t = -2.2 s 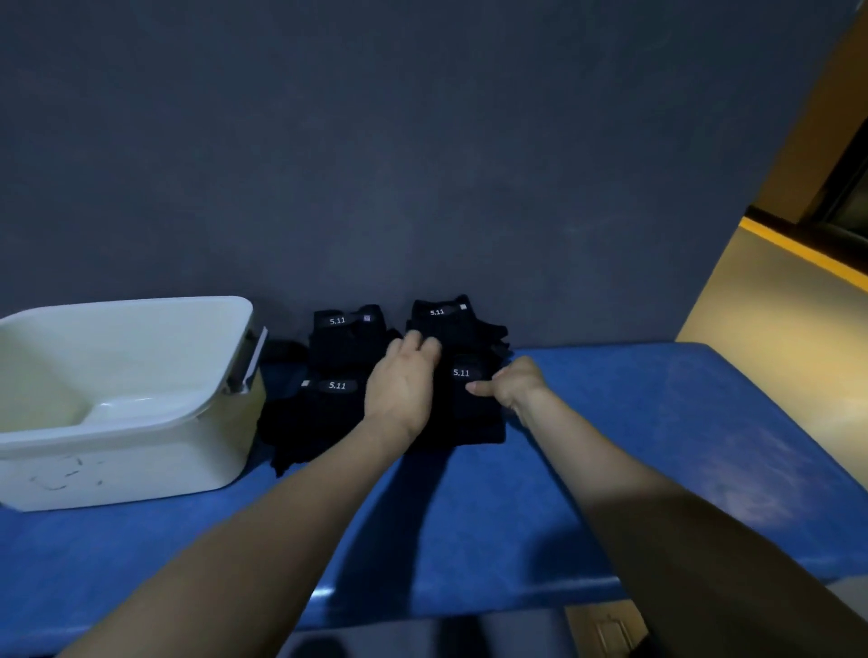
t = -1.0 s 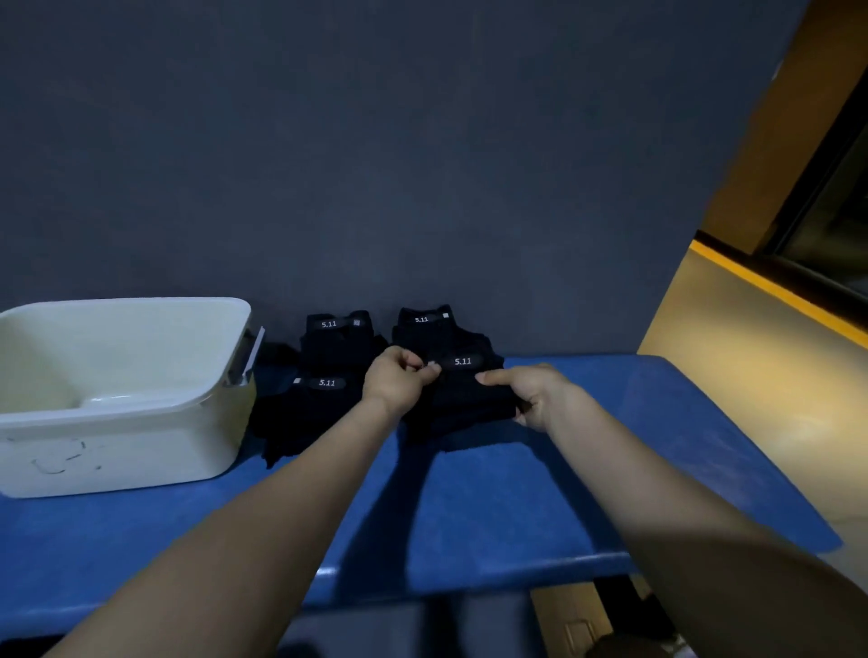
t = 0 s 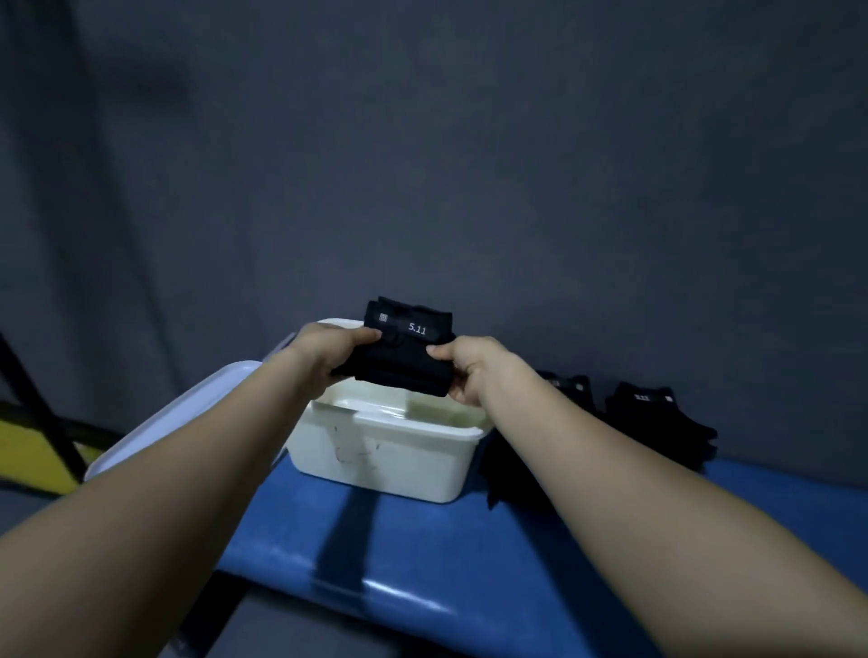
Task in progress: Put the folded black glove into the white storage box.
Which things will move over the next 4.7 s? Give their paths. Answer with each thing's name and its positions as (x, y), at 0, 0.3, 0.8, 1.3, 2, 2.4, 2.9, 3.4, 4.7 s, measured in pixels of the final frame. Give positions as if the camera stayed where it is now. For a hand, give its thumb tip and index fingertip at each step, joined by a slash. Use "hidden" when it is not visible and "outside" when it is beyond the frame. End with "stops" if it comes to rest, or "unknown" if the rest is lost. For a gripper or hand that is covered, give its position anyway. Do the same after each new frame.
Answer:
stack of black 5.11 gloves: (404, 350) (383, 368) (367, 387) (367, 401) (363, 394) stops
stack of black 5.11 gloves: (513, 478) (513, 478) (513, 478) (513, 478) (513, 478) (561, 473) (551, 473) (557, 480) (397, 334)
left hand: (381, 333)/(370, 340) (362, 355)/(350, 361) (353, 363)/(356, 356) (344, 415)/(371, 388) (492, 365)/(493, 357) (548, 467)/(545, 434) (528, 464)/(538, 449) (544, 471)/(544, 460) (369, 325)/(368, 327)
right hand: (422, 360)/(429, 352) (400, 382)/(402, 380) (390, 403)/(391, 404) (397, 406)/(391, 406) (541, 368)/(545, 360) (611, 460)/(612, 469) (563, 455)/(570, 473) (564, 476)/(568, 480) (411, 318)/(418, 335)

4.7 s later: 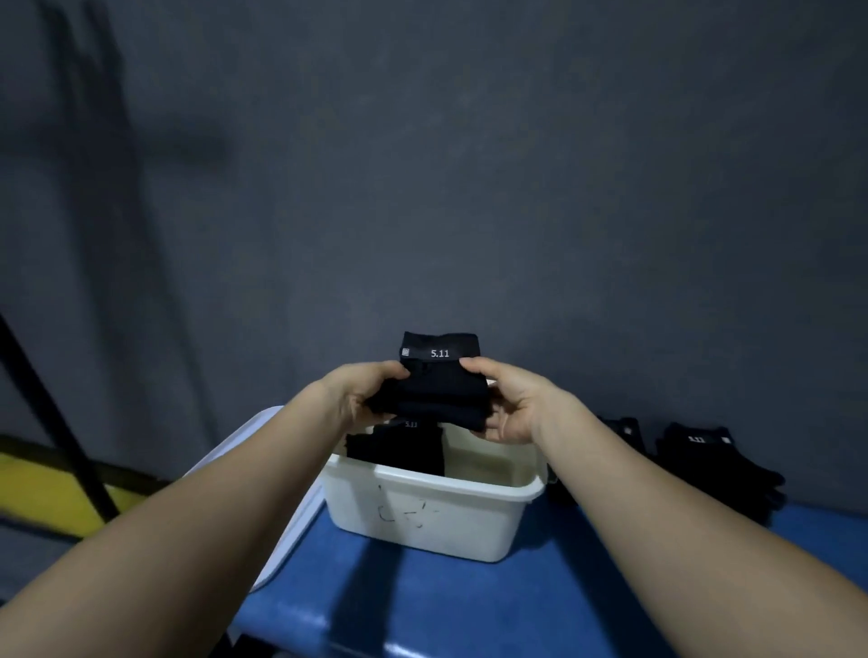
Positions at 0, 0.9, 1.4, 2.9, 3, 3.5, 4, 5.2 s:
stack of black 5.11 gloves: (437, 384) (434, 407) (416, 426) (389, 445) (393, 440) (383, 433) (393, 450) (400, 451)
left hand: (409, 377)/(408, 380) (403, 375)/(394, 385) (316, 422)/(306, 425) (290, 455)/(285, 441) stops
right hand: (453, 371)/(461, 388) (450, 411)/(456, 408) (440, 430)/(447, 426) (410, 455)/(420, 455) (416, 449)/(425, 449) (409, 438)/(415, 435) (419, 464)/(424, 460) (427, 454)/(430, 444)

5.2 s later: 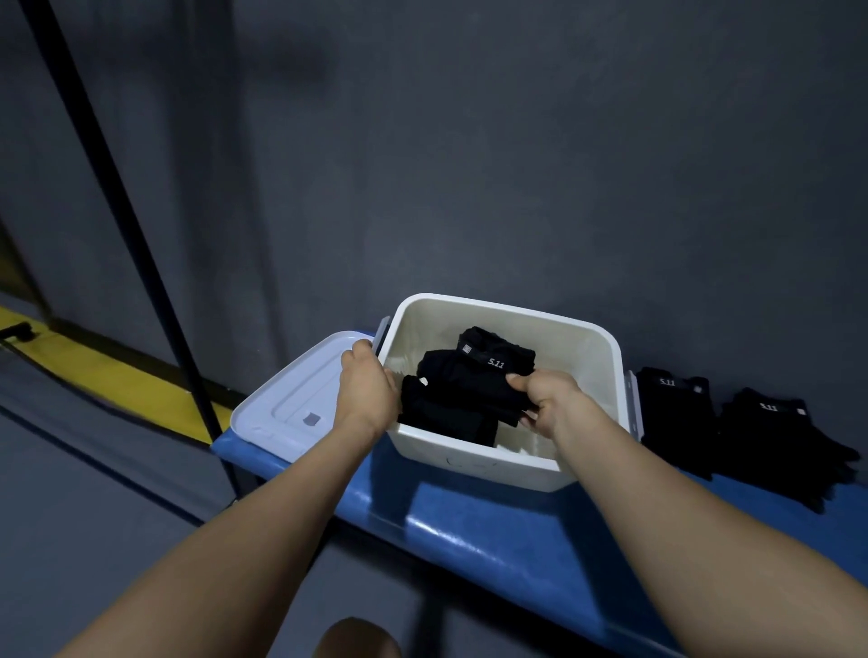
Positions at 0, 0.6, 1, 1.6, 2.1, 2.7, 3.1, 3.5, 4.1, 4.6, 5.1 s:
stack of black 5.11 gloves: (448, 419) (463, 412) (465, 429) (470, 433) (468, 438) (468, 438) (469, 436) (465, 423) (460, 404) stops
stack of black 5.11 gloves: (479, 376) (510, 373) (517, 380) (516, 372) (465, 376) (458, 379) (447, 381) (491, 385) stops
left hand: (381, 365)/(372, 352) (426, 392)/(438, 387) (455, 393)/(459, 390) (470, 437)/(460, 444) (468, 443)/(462, 444) (469, 440)/(457, 450) (469, 436)/(459, 444) (477, 380)/(484, 379) (682, 388)/(684, 374) (671, 408)/(666, 395) (656, 400)/(654, 396)
right hand: (503, 382)/(505, 374) (532, 384)/(541, 382) (536, 393)/(541, 395) (539, 384)/(543, 386) (478, 380)/(485, 380) (477, 379)/(496, 370) (463, 393)/(449, 387) (519, 363)/(507, 353) (733, 389)/(723, 390) (720, 447)/(715, 460) (713, 433)/(691, 452)

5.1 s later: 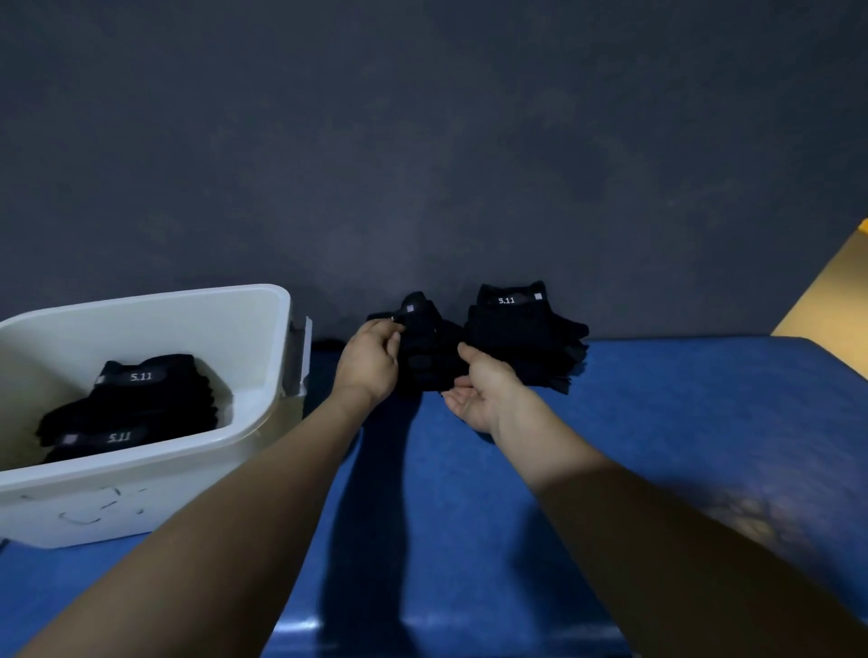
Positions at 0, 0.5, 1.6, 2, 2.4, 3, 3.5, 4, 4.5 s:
stack of black 5.11 gloves: (423, 347) (413, 346) (203, 206) (134, 314) (185, 334) (206, 376) (186, 377) (189, 374) (221, 386)
left hand: (393, 331)/(399, 325) (392, 340)/(397, 334) (174, 174)/(208, 222) (136, 323)/(140, 331) (185, 351)/(194, 352) (195, 372)/(177, 375) (165, 354)/(172, 332) (181, 346)/(161, 314) (210, 384)/(238, 344)
right hand: (453, 348)/(448, 373) (411, 337)/(425, 349) (267, 207)/(294, 206) (197, 303)/(207, 300) (227, 310)/(251, 301) (247, 364)/(264, 357) (221, 361)/(252, 357) (237, 362)/(226, 331) (252, 381)/(257, 365)

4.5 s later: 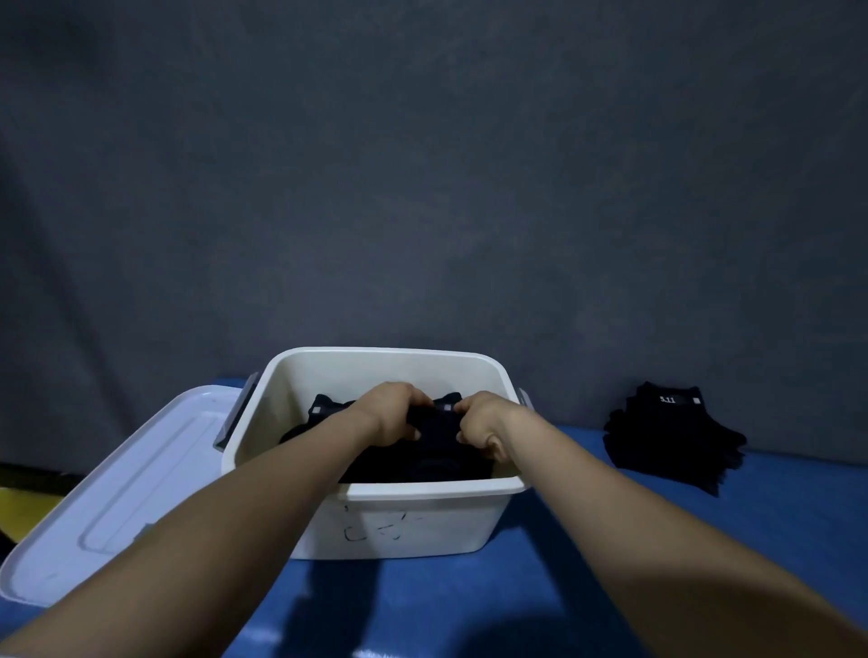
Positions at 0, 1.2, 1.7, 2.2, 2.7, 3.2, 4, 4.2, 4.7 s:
stack of black 5.11 gloves: (673, 434) (673, 434) (670, 433) (653, 432) (662, 420) (531, 367) (382, 350) (359, 351) (348, 365)
left hand: (415, 431)/(433, 399) (518, 360)/(511, 343) (645, 403)/(616, 402) (652, 406)/(642, 424) (659, 395)/(653, 406) (508, 334)/(511, 350) (346, 332)/(351, 345) (318, 334)/(318, 345) (300, 345)/(301, 327)
right hand: (467, 437)/(454, 422) (556, 371)/(552, 355) (720, 410)/(733, 418) (675, 420)/(679, 437) (682, 409)/(690, 421) (559, 352)/(543, 387) (403, 347)/(410, 361) (373, 351)/(382, 352) (364, 369)/(374, 361)

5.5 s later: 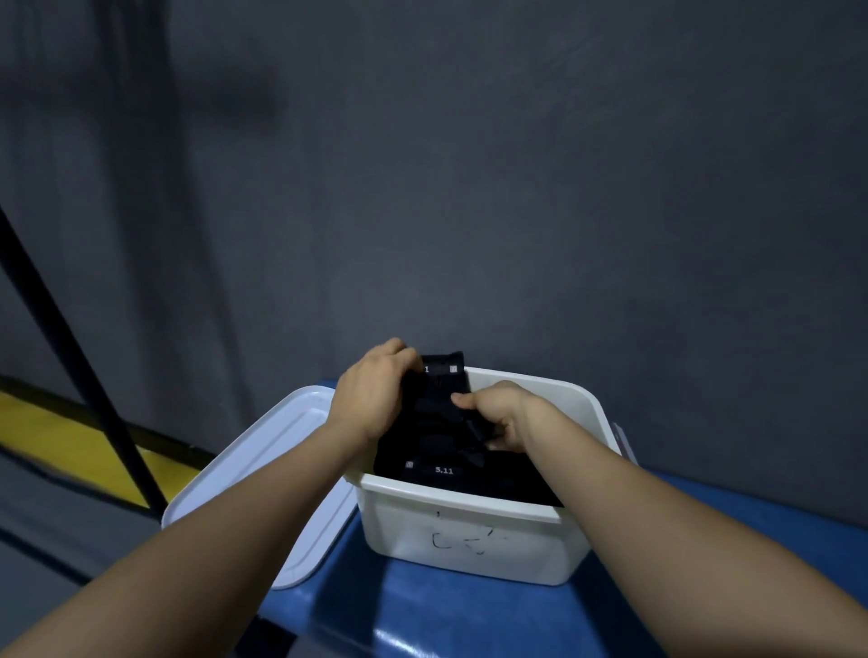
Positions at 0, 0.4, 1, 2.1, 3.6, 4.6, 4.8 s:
stack of black 5.11 gloves: (437, 402) (442, 412) (445, 425) (464, 437) (444, 404) (432, 422) (432, 422)
left hand: (402, 374)/(417, 368) (417, 400)/(430, 379) (426, 418)/(437, 410) (440, 425)/(458, 422) (413, 402)/(435, 398) (405, 472)/(416, 466) (406, 442)/(419, 423)
right hand: (448, 402)/(455, 412) (460, 403)/(464, 383) (476, 428)/(462, 412) (523, 451)/(504, 449) (480, 414)/(459, 391) (470, 491)/(441, 473) (452, 464)/(436, 425)

